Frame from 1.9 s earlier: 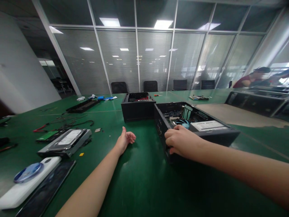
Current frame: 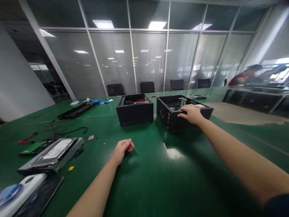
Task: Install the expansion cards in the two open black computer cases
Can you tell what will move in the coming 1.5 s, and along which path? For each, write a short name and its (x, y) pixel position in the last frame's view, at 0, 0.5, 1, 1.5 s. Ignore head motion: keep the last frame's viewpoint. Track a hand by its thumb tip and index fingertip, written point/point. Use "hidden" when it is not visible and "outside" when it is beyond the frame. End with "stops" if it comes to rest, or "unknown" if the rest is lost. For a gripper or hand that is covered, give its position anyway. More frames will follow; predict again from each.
left hand: (130, 138)/(134, 145) (139, 145)/(136, 145) (140, 129)/(137, 124) (139, 108)/(132, 105)
right hand: (178, 114)/(181, 110) (173, 117)/(177, 112) (175, 136)/(173, 135) (174, 135)/(172, 136)

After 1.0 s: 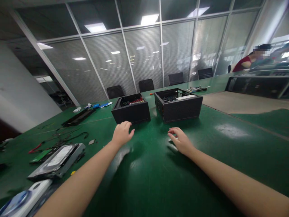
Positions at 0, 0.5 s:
left hand: (134, 131)/(132, 126) (134, 109)/(128, 108)

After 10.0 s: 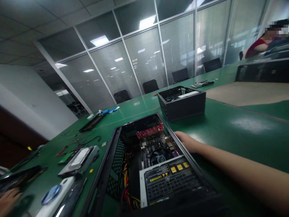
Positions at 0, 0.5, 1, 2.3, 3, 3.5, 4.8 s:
black computer case with blue fan: (182, 102) (182, 102) (182, 102) (182, 102) (178, 103) (180, 105) (175, 178)
black computer case with red card: hidden (145, 175) (137, 139) (129, 119) stops

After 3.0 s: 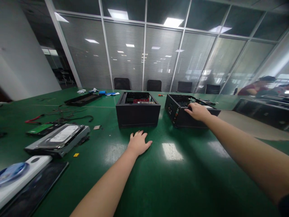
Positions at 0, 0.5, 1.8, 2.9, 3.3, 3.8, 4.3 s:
black computer case with blue fan: (190, 111) (193, 113) (252, 202) (244, 179) (250, 183) (240, 179) (234, 175)
dark blue expansion card: hidden hidden (198, 137) (177, 131) (175, 131) (178, 131) (179, 129)
left hand: (152, 141)/(148, 135) (152, 141)/(148, 134) (147, 130)/(148, 126) (163, 143)/(168, 128) stops
right hand: (185, 109)/(189, 108) (189, 113)/(194, 111) (273, 183)/(229, 145) (183, 131)/(179, 126) (180, 129)/(174, 125) (184, 129)/(181, 126) (180, 125)/(178, 126)

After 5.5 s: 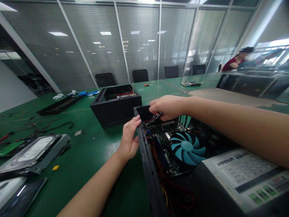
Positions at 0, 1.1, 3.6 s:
black computer case with blue fan: (196, 162) (200, 161) (192, 152)
dark blue expansion card: (156, 118) (161, 119) (162, 118)
left hand: (139, 139)/(142, 122) (139, 134)/(140, 121) (137, 132)/(136, 119)
right hand: (162, 118)/(157, 116) (164, 116)/(160, 114) (150, 211)/(150, 211)

